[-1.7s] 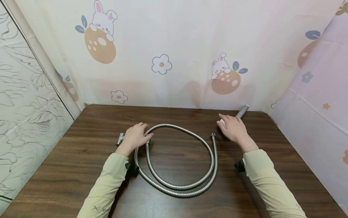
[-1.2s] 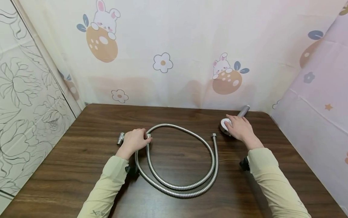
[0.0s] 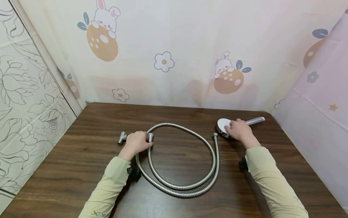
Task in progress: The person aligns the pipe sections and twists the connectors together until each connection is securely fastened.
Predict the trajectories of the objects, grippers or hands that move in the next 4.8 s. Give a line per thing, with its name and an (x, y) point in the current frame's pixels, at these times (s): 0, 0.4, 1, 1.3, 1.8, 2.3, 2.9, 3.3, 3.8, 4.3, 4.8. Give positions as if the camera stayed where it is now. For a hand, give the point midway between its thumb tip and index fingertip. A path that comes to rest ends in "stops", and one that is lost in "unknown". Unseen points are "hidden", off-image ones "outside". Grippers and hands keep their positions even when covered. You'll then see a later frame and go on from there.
chrome handheld shower head: (232, 125) (236, 127) (236, 128) (236, 129) (235, 129) (234, 129) (233, 127) (233, 124) (231, 120) (226, 118) (224, 115)
left hand: (153, 144) (151, 144) (156, 136) (157, 134) (160, 132) (160, 131) (162, 129) (163, 129) (165, 129) stops
right hand: (235, 125) (246, 125) (248, 132) (246, 134) (245, 135) (244, 134) (240, 131) (238, 130) (235, 128) (229, 125) (227, 123)

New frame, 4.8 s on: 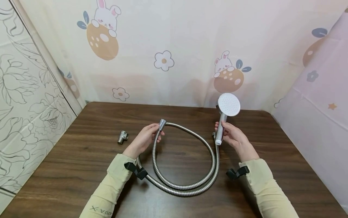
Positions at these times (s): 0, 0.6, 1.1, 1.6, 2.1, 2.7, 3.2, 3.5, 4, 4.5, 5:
chrome handheld shower head: (225, 114) (217, 112) (216, 111) (215, 109) (210, 106) (207, 104) (204, 102) (204, 100) (202, 99) stops
left hand: (166, 127) (169, 127) (171, 127) (175, 130) (177, 129) (175, 128) (177, 130) stops
right hand: (227, 122) (219, 119) (216, 117) (215, 114) (210, 111) (205, 107) (202, 106) (202, 103) (199, 103) stops

